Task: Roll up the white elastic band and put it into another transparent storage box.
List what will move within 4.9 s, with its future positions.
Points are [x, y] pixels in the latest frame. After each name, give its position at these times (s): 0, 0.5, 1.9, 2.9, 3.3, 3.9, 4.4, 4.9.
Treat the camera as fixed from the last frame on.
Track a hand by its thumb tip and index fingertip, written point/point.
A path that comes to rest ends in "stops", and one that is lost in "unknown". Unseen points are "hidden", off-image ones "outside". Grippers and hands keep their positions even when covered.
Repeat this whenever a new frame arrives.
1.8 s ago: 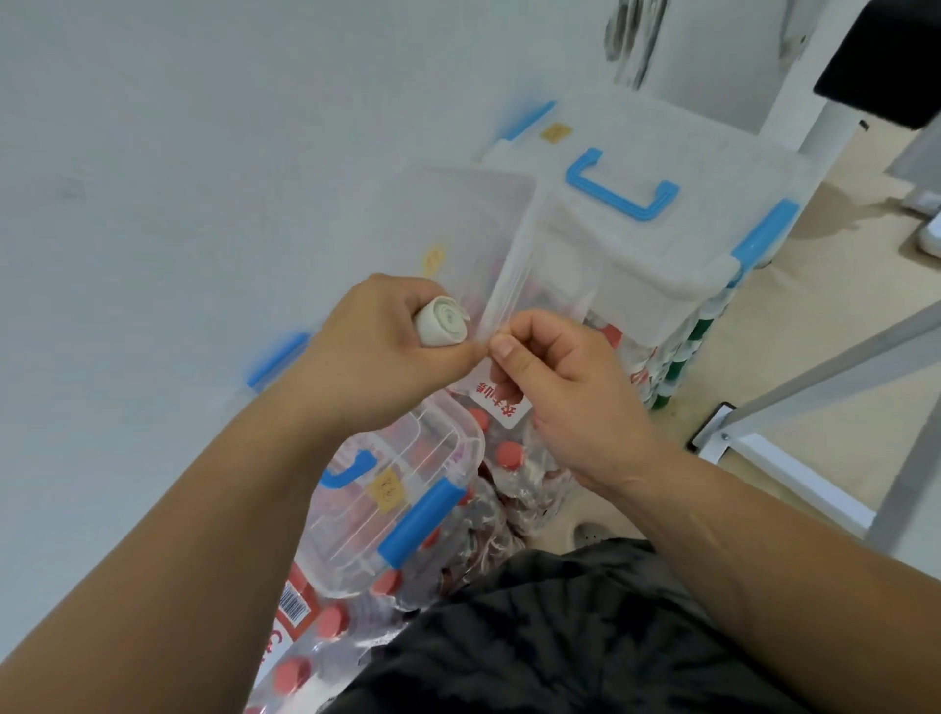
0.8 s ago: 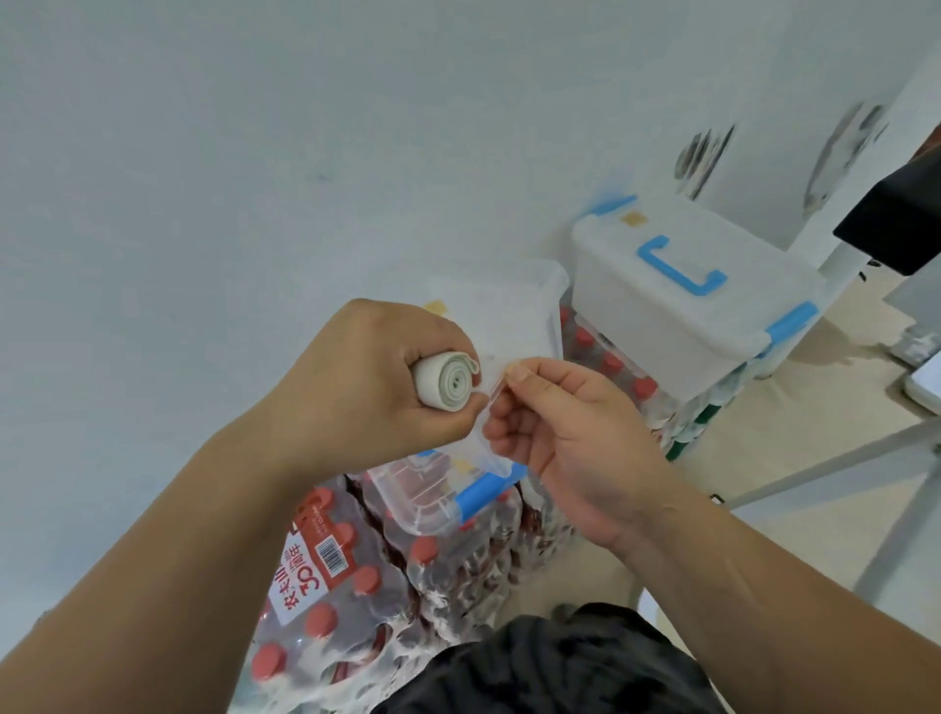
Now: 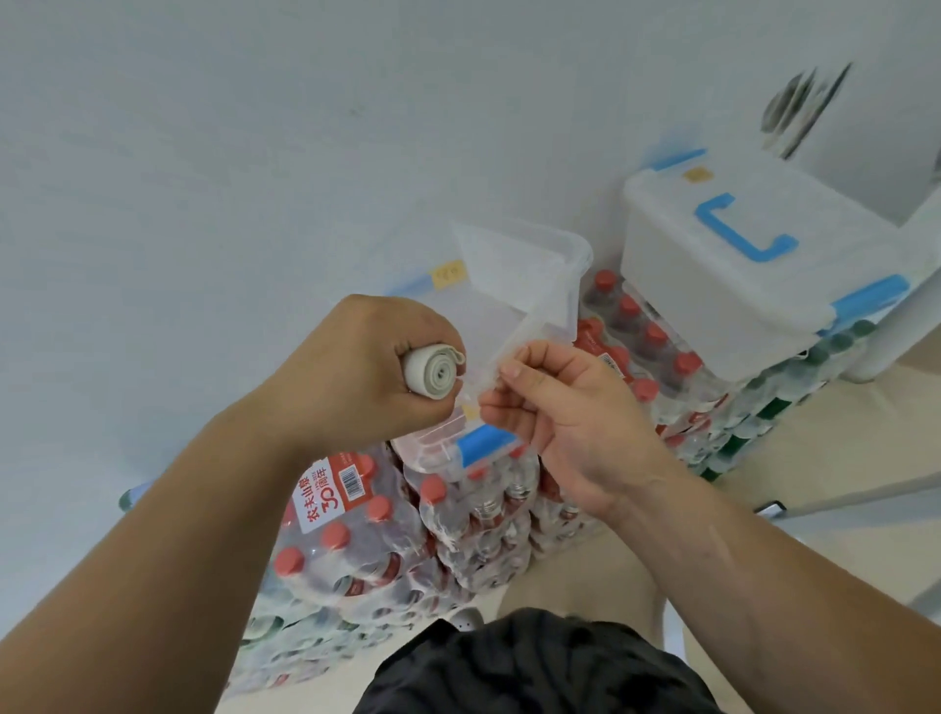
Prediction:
rolled white elastic band: [432, 369] [442, 348] [485, 351] [449, 358] [421, 308] [425, 339] [440, 295] [624, 262]
clear plastic box with white label: [485, 305] [484, 302] [508, 277] [454, 280] [477, 292] [459, 292] [456, 270] [466, 265]
flat clear lid with yellow sticker: [448, 280] [458, 272] [470, 252] [450, 257] [453, 254] [473, 212] [613, 113] [772, 216]
left hand: [448, 387]/[455, 370] [485, 371]/[471, 355] [465, 342]/[451, 326] [455, 355]/[445, 341] [440, 314]/[430, 301] [468, 336]/[426, 340] [483, 293]/[432, 322] [651, 273]/[590, 292]
right hand: [499, 371]/[503, 375] [506, 375]/[500, 382] [509, 333]/[502, 358] [494, 342]/[493, 292] [515, 287]/[508, 255] [546, 230]/[559, 238] [690, 175]/[669, 206] [796, 256]/[919, 222]

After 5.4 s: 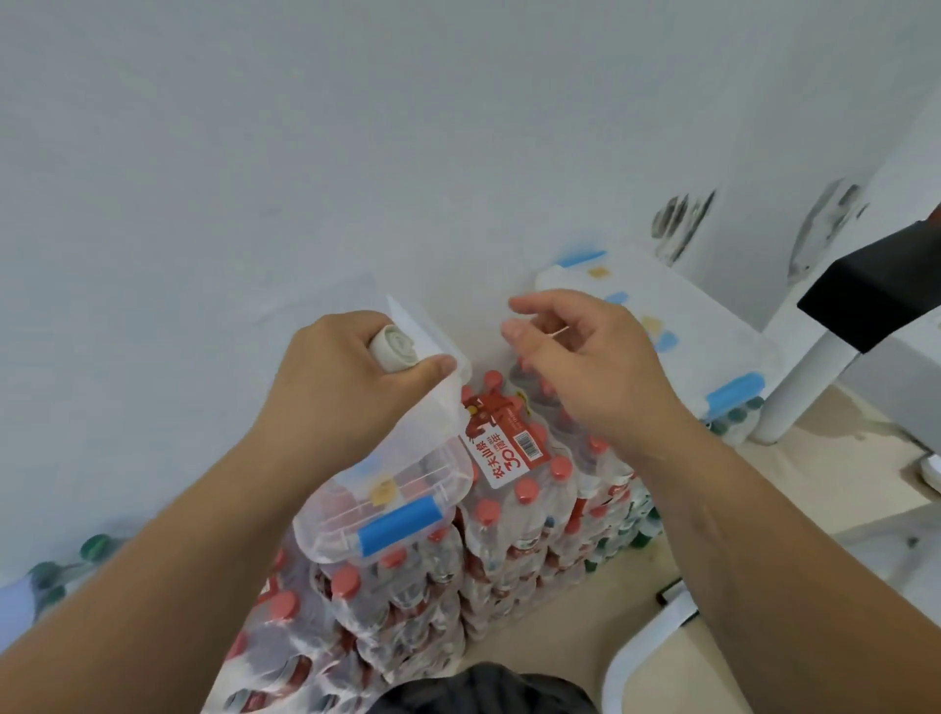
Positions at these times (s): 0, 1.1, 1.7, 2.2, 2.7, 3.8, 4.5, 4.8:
rolled white elastic band: [393, 349] [369, 348] [402, 433] [382, 437] [353, 443] stops
clear plastic box with white label: [385, 375] [348, 373] [347, 378] [350, 370] [354, 394] [353, 381] stops
flat clear lid with yellow sticker: [650, 325] [650, 325] [650, 325] [650, 325] [650, 325] [644, 306] [387, 297] [353, 340]
left hand: [451, 353]/[393, 379] [386, 356]/[368, 364] [425, 415]/[424, 419] [418, 421]/[397, 420] [397, 307]/[399, 323] [626, 337]/[634, 252] [301, 305]/[256, 259] [253, 337]/[246, 313]
right hand: [507, 320]/[509, 300] [439, 372]/[436, 349] [446, 385]/[447, 356] [434, 379]/[436, 362] [440, 345]/[430, 338] [711, 321]/[707, 331] [476, 328]/[488, 296] [414, 333]/[416, 319]

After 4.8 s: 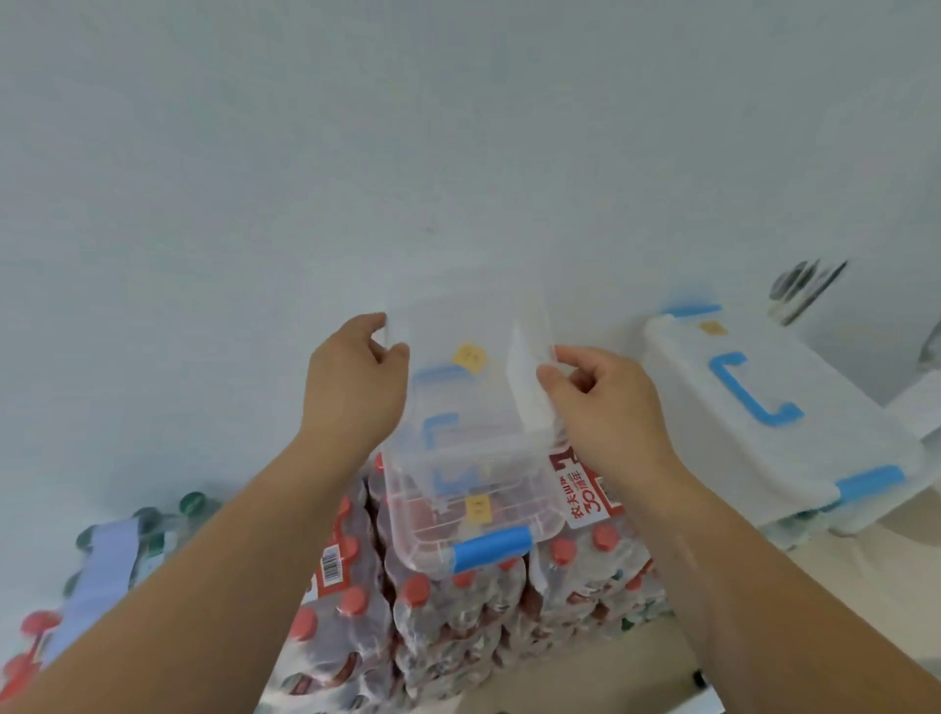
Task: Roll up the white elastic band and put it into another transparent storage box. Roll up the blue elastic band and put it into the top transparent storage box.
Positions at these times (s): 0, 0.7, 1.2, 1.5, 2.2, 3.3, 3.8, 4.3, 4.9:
rolled white elastic band: [507, 458] [507, 458] [507, 458] [507, 458] [507, 458] [662, 453] [613, 475] [598, 471] hidden
clear plastic box with white label: [468, 400] [475, 404] [497, 422] [499, 424] [504, 423] [642, 420] [608, 440] [592, 422] [599, 412]
flat clear lid with yellow sticker: [470, 358] [473, 370] [491, 386] [491, 387] [497, 387] [652, 392] [607, 417] [586, 405] [594, 397]
left hand: [392, 342]/[385, 318] [392, 360]/[384, 329] [414, 375]/[397, 346] [418, 382]/[400, 336] [425, 372]/[421, 320] [572, 344]/[583, 339] [590, 365]/[598, 351] [583, 441]/[572, 411] [331, 438]/[336, 425]
right hand: [545, 365]/[543, 350] [546, 358]/[546, 328] [568, 374]/[565, 348] [564, 379]/[555, 349] [547, 344]/[536, 308] [760, 457]/[752, 454] [644, 490]/[650, 498] [621, 453]/[620, 472] [371, 460]/[393, 438]

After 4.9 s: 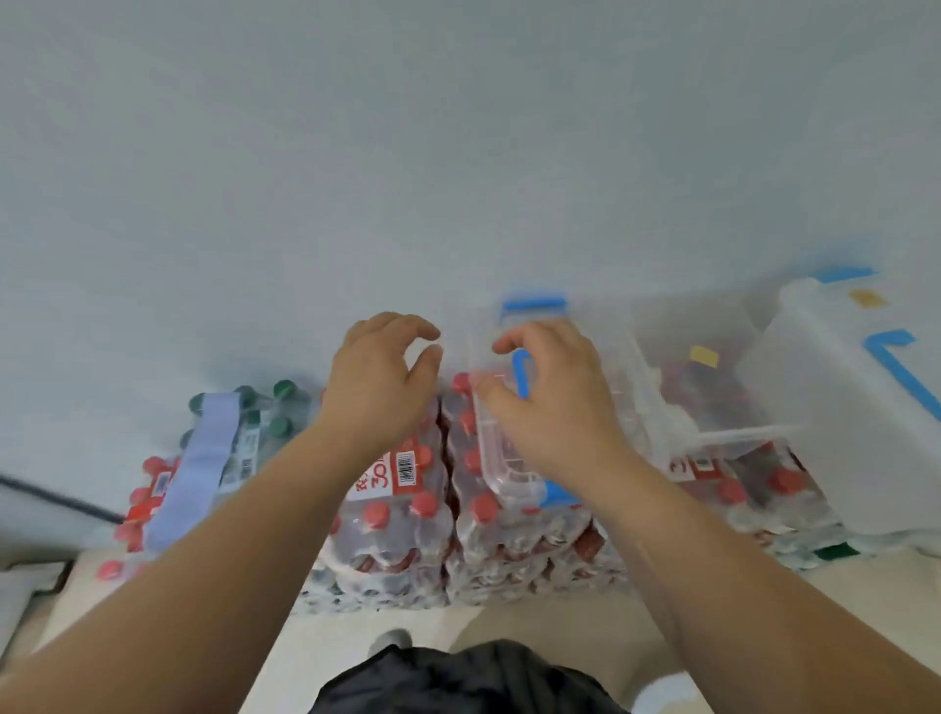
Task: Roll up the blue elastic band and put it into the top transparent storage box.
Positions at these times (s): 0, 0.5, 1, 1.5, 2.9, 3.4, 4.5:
blue elastic band: hidden [175, 493] [168, 484] [23, 453] outside outside [365, 559]
left hand: [428, 346]/[432, 334] [200, 431]/[196, 407] [208, 400]/[221, 400] [157, 403]/[167, 410] [408, 579]/[415, 581] [406, 575]/[415, 551] [265, 446]/[268, 451]
right hand: [474, 372]/[494, 355] [258, 449]/[276, 433] [245, 459]/[269, 438] [185, 398]/[176, 397] [427, 573]/[416, 578] [429, 571]/[422, 575] [472, 616]/[477, 610]

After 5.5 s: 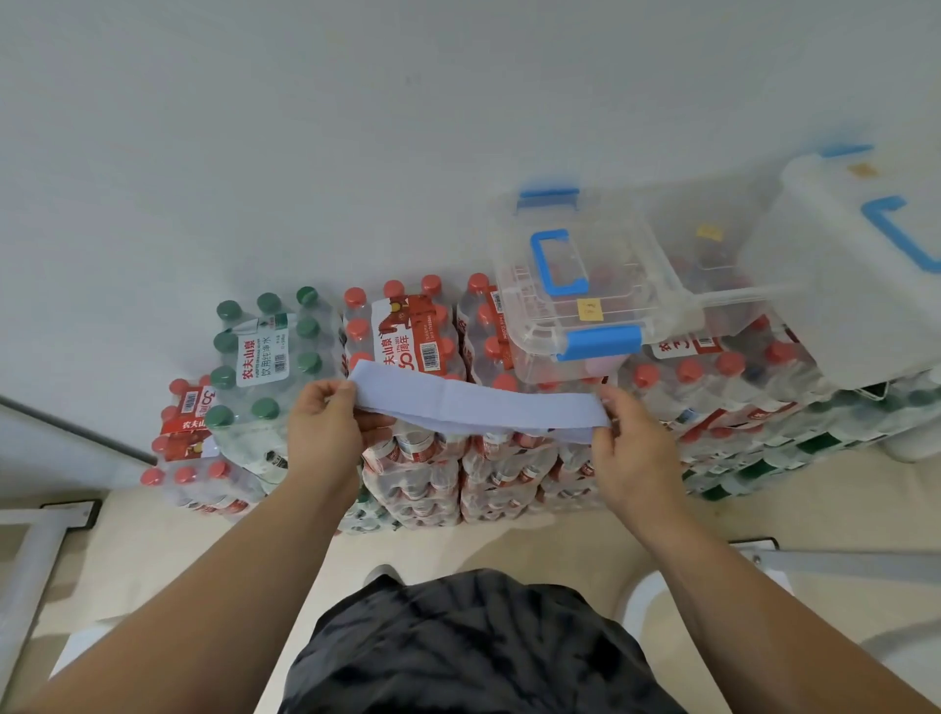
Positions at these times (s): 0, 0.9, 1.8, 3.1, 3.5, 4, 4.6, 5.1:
blue elastic band: [479, 406] [499, 451] [492, 441] [490, 454] [492, 458] [501, 454] [507, 422] [512, 442]
left hand: [344, 387]/[354, 394] [467, 376]/[477, 385] [487, 378]/[503, 363] [482, 393]/[479, 399] [483, 406]/[485, 404] [486, 404]/[483, 403] [496, 384]/[496, 366] [493, 390]/[499, 376]
right hand: [600, 420]/[597, 389] [486, 391]/[487, 376] [509, 376]/[504, 369] [494, 395]/[496, 396] [492, 407]/[495, 396] [497, 403]/[501, 395] [501, 383]/[504, 372] [501, 380]/[504, 372]

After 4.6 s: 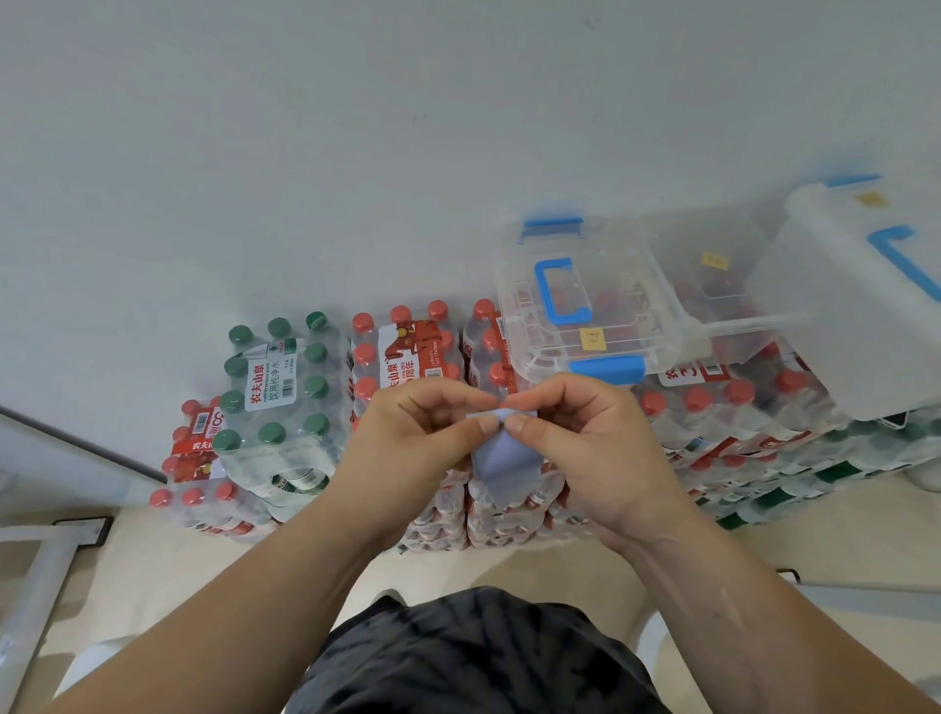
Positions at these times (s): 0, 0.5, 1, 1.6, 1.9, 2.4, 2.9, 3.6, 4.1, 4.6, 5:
blue elastic band: [506, 456] [510, 476] [490, 468] [489, 444] [509, 463] [517, 454] [499, 438] [523, 433] [501, 432] [500, 444] [511, 448]
left hand: [494, 418]/[495, 399] [492, 422]/[497, 409] [489, 412]/[489, 404] [484, 406]/[493, 378] [486, 404]/[495, 378] [488, 415]/[496, 398] [482, 411]/[490, 376] [492, 406]/[507, 371] [486, 415]/[500, 385] [494, 413]/[497, 387] [501, 396]/[518, 372]
right hand: [500, 416]/[503, 406] [500, 413]/[503, 405] [499, 404]/[496, 394] [510, 396]/[513, 386] [511, 398]/[518, 382] [514, 400]/[526, 398] [510, 392]/[514, 383] [520, 381]/[522, 369] [511, 402]/[520, 394] [519, 393]/[519, 388] [525, 394]/[531, 361]

